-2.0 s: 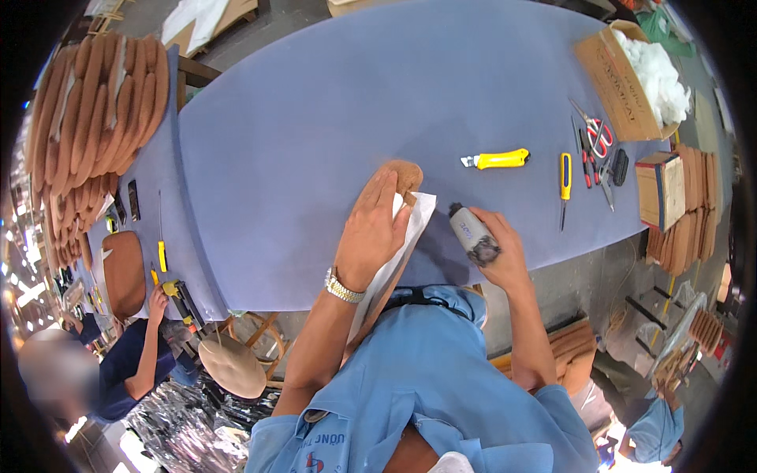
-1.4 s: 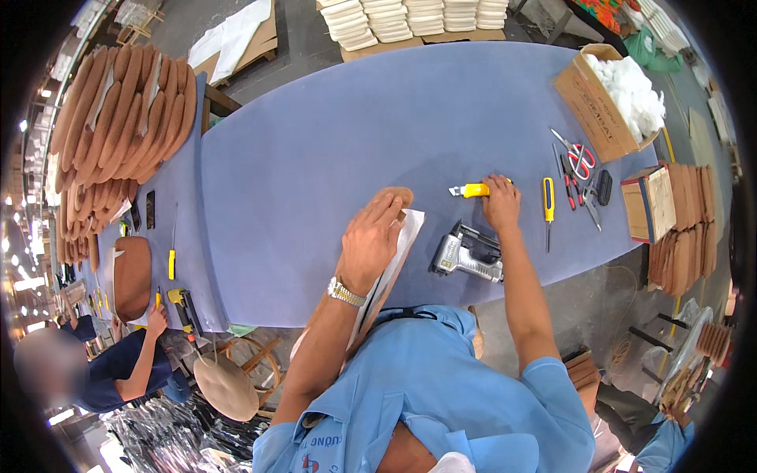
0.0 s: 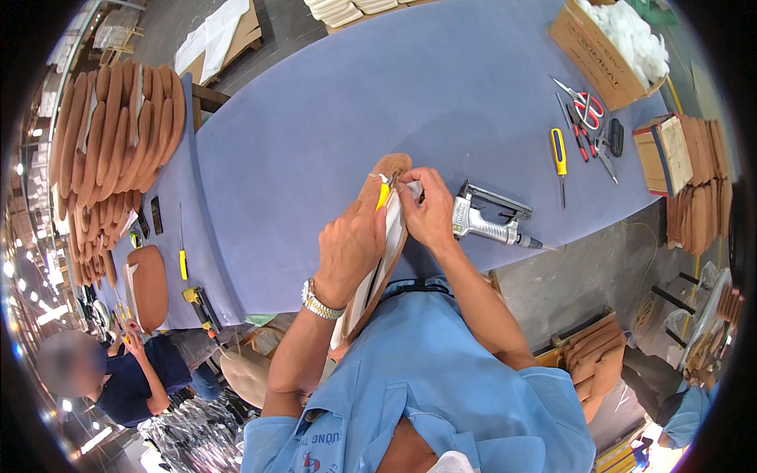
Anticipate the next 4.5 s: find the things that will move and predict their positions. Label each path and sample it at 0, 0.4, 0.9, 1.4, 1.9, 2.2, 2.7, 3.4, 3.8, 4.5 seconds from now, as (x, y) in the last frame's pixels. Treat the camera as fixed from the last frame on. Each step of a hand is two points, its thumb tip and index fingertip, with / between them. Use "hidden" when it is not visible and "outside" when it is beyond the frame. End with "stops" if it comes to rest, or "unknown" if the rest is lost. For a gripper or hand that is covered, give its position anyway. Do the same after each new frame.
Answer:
brown upholstered cushion with white lining: (376, 251) (372, 250) (372, 252) (379, 253) (377, 249) (380, 247) (400, 256) (400, 256) (400, 256) (412, 253)
yellow utility knife: (382, 197) (383, 196) (384, 194) (388, 203) (385, 219) (386, 249) (370, 245) (499, 157) (492, 147) (492, 147)
small brown fabric scrap: hidden hidden hidden hidden (434, 175) (484, 161) (506, 168) (439, 197) (378, 224) hidden
left hand: (380, 212)/(375, 177) (379, 212)/(374, 176) (379, 209)/(372, 181) (385, 223)/(377, 185) (386, 234)/(381, 198) (391, 258)/(392, 224) (367, 264)/(360, 233) (476, 181)/(473, 145) (375, 236)/(382, 220) (349, 325)/(352, 322)
right hand: (400, 184)/(406, 177) (399, 182)/(406, 179) (400, 181)/(406, 178) (407, 183)/(413, 181) (439, 178)/(442, 174) (488, 164)/(491, 161) (494, 166)/(497, 162) (503, 151)/(502, 151) (389, 220)/(386, 214) (407, 256)/(392, 239)

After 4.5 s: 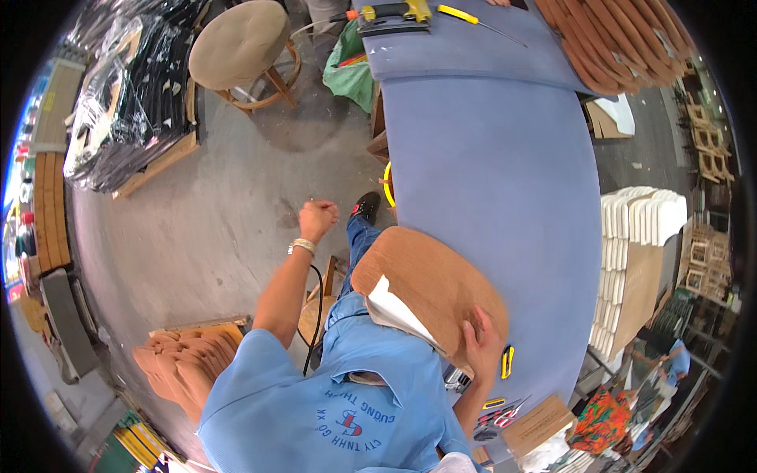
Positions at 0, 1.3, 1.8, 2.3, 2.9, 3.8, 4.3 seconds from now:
brown upholstered cushion with white lining: (428, 292) (529, 242) (546, 242) (565, 228) (551, 204) (405, 214) (403, 203)
left hand: (336, 205)/(336, 206) (597, 253)/(615, 222) (629, 241)/(639, 223) (653, 230)/(659, 218) (646, 196)/(649, 181) (345, 166)/(338, 162) (348, 158)/(337, 154)
right hand: (465, 323)/(476, 306) (555, 313)/(561, 297) unknown

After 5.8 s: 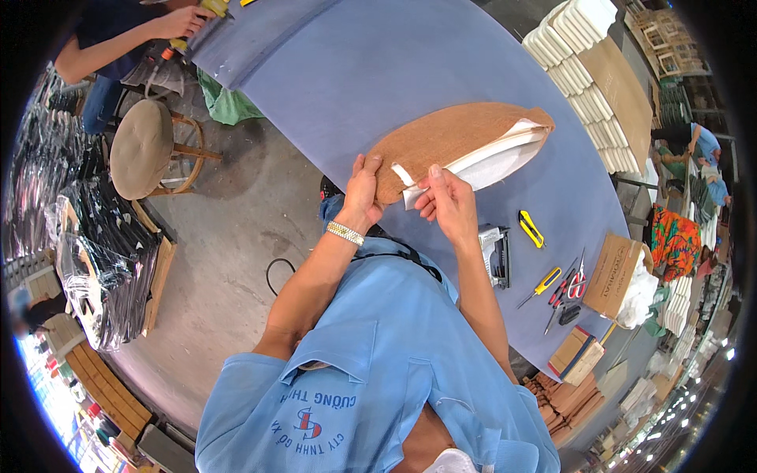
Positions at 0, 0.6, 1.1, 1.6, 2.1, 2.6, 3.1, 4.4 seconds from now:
brown upholstered cushion with white lining: (459, 148) (452, 155) (455, 156) (442, 143) (442, 142) (444, 142) (445, 142) (445, 129)
left hand: (378, 154)/(363, 154) (382, 168)/(366, 164) (379, 163)/(372, 163) (386, 183)/(381, 165) (387, 189)/(381, 165) (388, 192)/(386, 171) (388, 193)/(375, 172) (377, 181)/(378, 152)
right hand: (426, 169)/(421, 189) (415, 185)/(411, 214) (411, 184)/(415, 209) (403, 154)/(407, 184) (395, 167)/(406, 194) (399, 167)/(403, 193) (393, 173)/(400, 198) (385, 171)/(387, 177)

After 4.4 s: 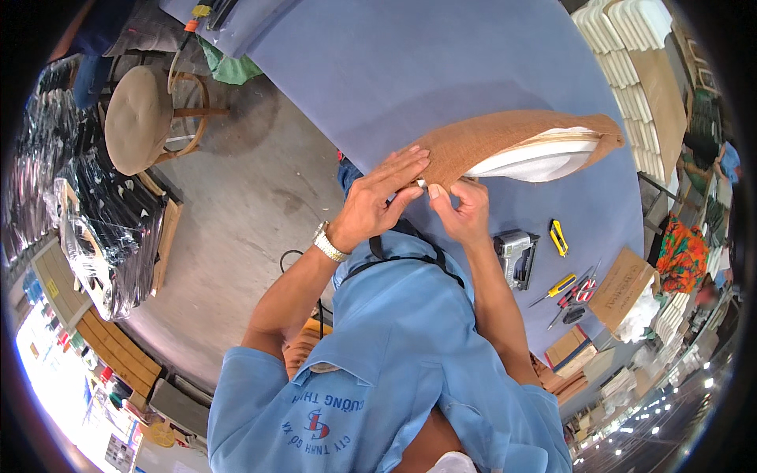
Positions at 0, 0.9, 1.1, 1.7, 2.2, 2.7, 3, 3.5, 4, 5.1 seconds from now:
brown upholstered cushion with white lining: (506, 147) (498, 150) (501, 150) (509, 146) (509, 158) (510, 169) (508, 173) (508, 174) (507, 174) (511, 158)
silver pneumatic staple gun: (515, 257) (515, 257) (515, 257) (515, 257) (515, 257) (517, 251) (482, 264) (463, 255) (449, 259) (524, 208)
left hand: (420, 194)/(423, 159) (417, 134)/(434, 131) (447, 126)/(452, 123) (423, 184)/(415, 139) (425, 190)/(421, 148) (439, 200)/(438, 154) (435, 205)/(438, 161) (424, 212)/(438, 165) (409, 218)/(439, 169) (421, 200)/(428, 151)
right hand: (430, 185)/(430, 190) (433, 196)/(424, 201) (430, 194)/(422, 198) (418, 186)/(409, 183) (482, 227)/(488, 218) (503, 256)/(517, 245) (461, 272)/(471, 253) (441, 269)/(453, 249) (433, 266)/(443, 246) (506, 215)/(530, 200)

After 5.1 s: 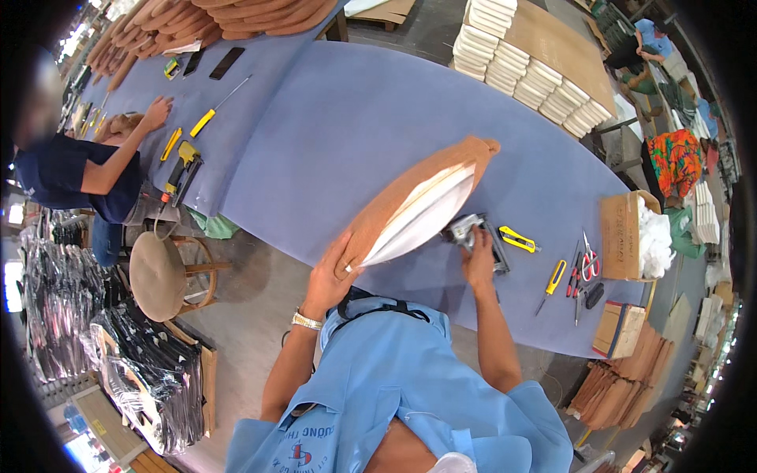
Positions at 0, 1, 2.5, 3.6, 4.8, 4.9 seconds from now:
brown upholstered cushion with white lining: (414, 203) (423, 216) (409, 265) (421, 242) (393, 268) (402, 262)
silver pneumatic staple gun: (473, 236) (506, 228) stops
left hand: (363, 270)/(348, 233) (380, 284)/(369, 247) (438, 236)/(436, 216) (437, 278)/(447, 233) (351, 279)/(357, 262) (365, 274)/(373, 255)
right hand: (466, 252)/(476, 227) (496, 178)/(500, 179) (455, 257)/(463, 237) (456, 252)/(457, 260) (491, 238)/(487, 241) (487, 234)/(484, 238)

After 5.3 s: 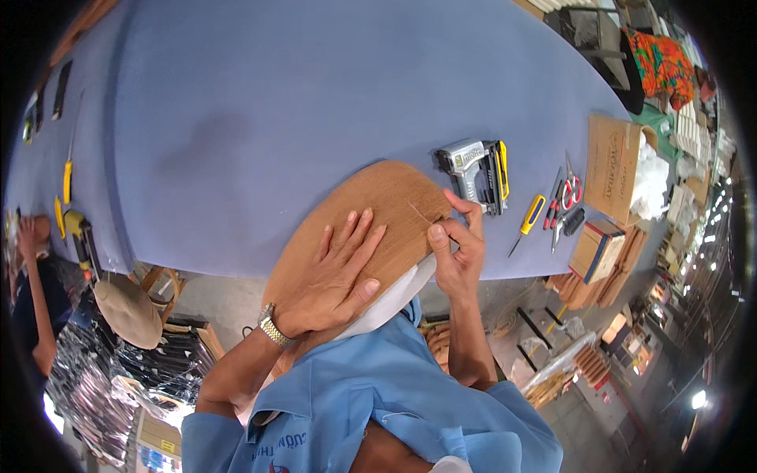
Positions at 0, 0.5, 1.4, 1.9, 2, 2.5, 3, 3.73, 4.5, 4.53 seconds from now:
brown upholstered cushion with white lining: (355, 248) (368, 230) (361, 252) (368, 252) (370, 252) (368, 253) (368, 244) (364, 238) stops
silver pneumatic staple gun: (471, 171) (471, 171) (471, 171) (471, 171) (471, 171) (465, 166) (471, 280) (461, 272) (451, 269) (450, 269)
left hand: (379, 287)/(378, 227) (369, 279)/(400, 215) (396, 225)/(384, 171) (401, 223)/(395, 169) (401, 222)/(398, 168) (408, 225)/(405, 174) (396, 233)/(408, 178) (389, 241)/(410, 180) (391, 250)/(410, 180) (391, 249)/(411, 177)
right hand: (427, 228)/(427, 230) (419, 235)/(418, 249) (404, 222)/(401, 237) (412, 223)/(403, 236) (411, 225)/(405, 235) (447, 185)/(472, 160) (446, 287)/(461, 241) (437, 284)/(450, 238) (431, 286)/(438, 232) (431, 280)/(438, 230)

